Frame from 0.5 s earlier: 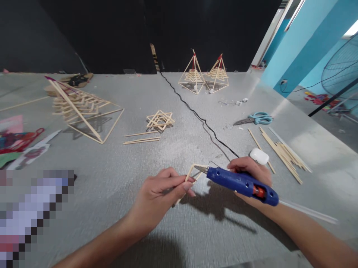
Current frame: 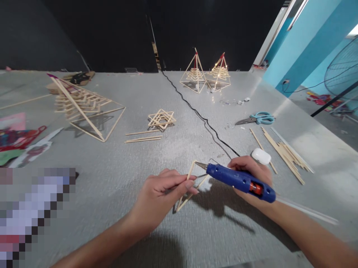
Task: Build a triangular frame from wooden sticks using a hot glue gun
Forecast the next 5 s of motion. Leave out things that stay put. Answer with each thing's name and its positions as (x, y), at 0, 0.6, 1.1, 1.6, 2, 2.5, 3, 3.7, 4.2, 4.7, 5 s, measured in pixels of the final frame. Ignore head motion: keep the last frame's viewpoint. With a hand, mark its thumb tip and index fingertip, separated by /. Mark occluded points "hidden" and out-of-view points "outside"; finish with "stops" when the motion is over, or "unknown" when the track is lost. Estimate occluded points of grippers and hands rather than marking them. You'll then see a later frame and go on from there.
wooden stick triangle frame: (194, 182) (193, 183) (194, 183) (193, 183) (202, 193) (199, 191) (200, 193) (200, 192) (199, 191) (160, 193) (162, 198)
blue hot glue gun: (239, 181) (237, 181) (239, 181) (234, 184) (243, 167) (240, 171) (241, 173) (240, 171) (239, 178) (254, 161) (235, 180)
left hand: (189, 180)/(198, 192) (190, 180)/(198, 192) (190, 180)/(198, 192) (190, 178)/(196, 193) (190, 179)/(196, 199) (191, 180)/(199, 192) (192, 179)/(194, 200) (190, 179)/(192, 201) (190, 179)/(194, 199) (188, 172)/(194, 181) (195, 176)/(199, 190)
right hand: (231, 179)/(230, 171) (231, 178)/(229, 171) (230, 180)/(229, 172) (231, 177)/(228, 172) (226, 165)/(232, 163) (224, 170)/(230, 167) (226, 172)/(230, 168) (228, 170)/(232, 166) (233, 176)/(231, 169) (228, 163)/(234, 163) (232, 176)/(228, 168)

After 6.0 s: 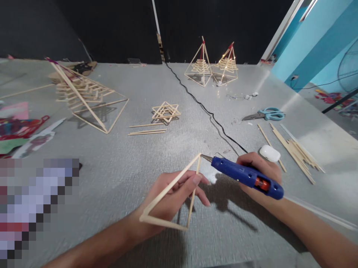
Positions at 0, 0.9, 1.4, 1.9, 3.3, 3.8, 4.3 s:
wooden stick triangle frame: (176, 200) (170, 198) (173, 199) (220, 205) (168, 192) (164, 203) (164, 204)
blue hot glue gun: (246, 176) (250, 176) (244, 180) hidden (249, 177) (269, 167) (251, 176)
left hand: (204, 175)/(209, 186) (202, 175)/(208, 187) (204, 175)/(208, 189) (206, 177)/(204, 192) (203, 175)/(211, 194) (206, 186)/(210, 205) (199, 199)/(205, 226)

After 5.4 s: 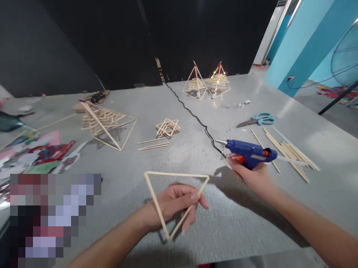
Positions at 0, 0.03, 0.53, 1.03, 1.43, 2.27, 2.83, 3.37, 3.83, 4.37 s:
wooden stick triangle frame: (175, 197) (177, 198) (191, 216) (180, 177) (193, 178) (198, 149) (185, 157) (182, 159) (179, 163) (183, 163)
blue hot glue gun: (250, 152) (250, 151) (226, 155) (247, 142) (230, 152) (249, 144) (238, 159) (238, 158) (238, 163) (240, 166)
left hand: (201, 194)/(204, 214) (203, 197)/(206, 217) (216, 233)/(216, 253) (194, 174)/(196, 183) (183, 166)/(185, 171) (197, 176)/(198, 164) (186, 167)/(191, 173) (193, 174)/(198, 178) (197, 178)/(202, 185) (196, 178)/(200, 190)

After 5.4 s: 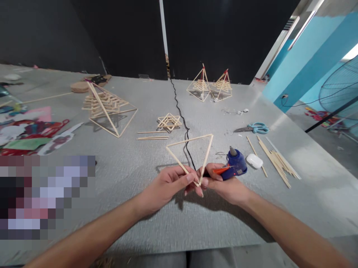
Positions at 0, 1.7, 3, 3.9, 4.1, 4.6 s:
wooden stick triangle frame: (192, 156) (167, 125) (163, 131) (163, 130) (163, 130) (168, 138)
blue hot glue gun: (235, 164) (222, 159) (219, 166) stops
left hand: (198, 175)/(196, 188) (173, 147)/(172, 149) (174, 154)/(175, 153) (172, 152)/(176, 153) (172, 152)/(175, 151) (173, 157)/(177, 156)
right hand: (198, 181)/(217, 183) (207, 163)/(215, 164) (214, 168)/(218, 165) stops

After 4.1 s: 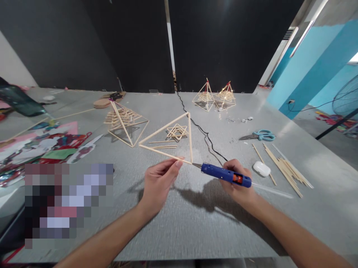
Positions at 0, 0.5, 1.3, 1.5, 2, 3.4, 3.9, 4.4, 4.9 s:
wooden stick triangle frame: (173, 140) (178, 148) (197, 177) (198, 177) (209, 183) (189, 172) (180, 163) (176, 196) (178, 197)
left hand: (182, 160)/(184, 159) (183, 165)/(186, 164) (183, 177)/(194, 169) (183, 176)/(194, 169) (184, 180)/(193, 173) (180, 175)/(187, 172) (183, 165)/(187, 167) (186, 171)/(190, 180) (187, 172)/(190, 182)

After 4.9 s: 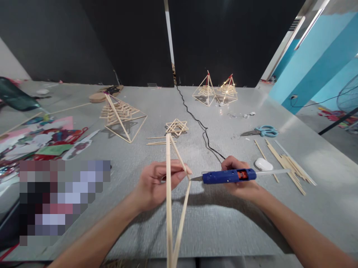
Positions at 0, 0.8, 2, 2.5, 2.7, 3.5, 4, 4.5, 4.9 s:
wooden stick triangle frame: (177, 196) (182, 197) (164, 194) (168, 196) (184, 192) (184, 141) (190, 144) (197, 147) (194, 148)
blue hot glue gun: (228, 176) (227, 180) (228, 180) (227, 181) (229, 180) (228, 176) (227, 174) (222, 177) (243, 180)
left hand: (186, 170)/(190, 180) (189, 172)/(193, 183) (189, 172)/(190, 179) (189, 173)/(191, 180) (190, 174)/(192, 178) (185, 166)/(183, 168) (188, 168)/(187, 171) (189, 169)/(189, 174) (184, 160)/(184, 162)

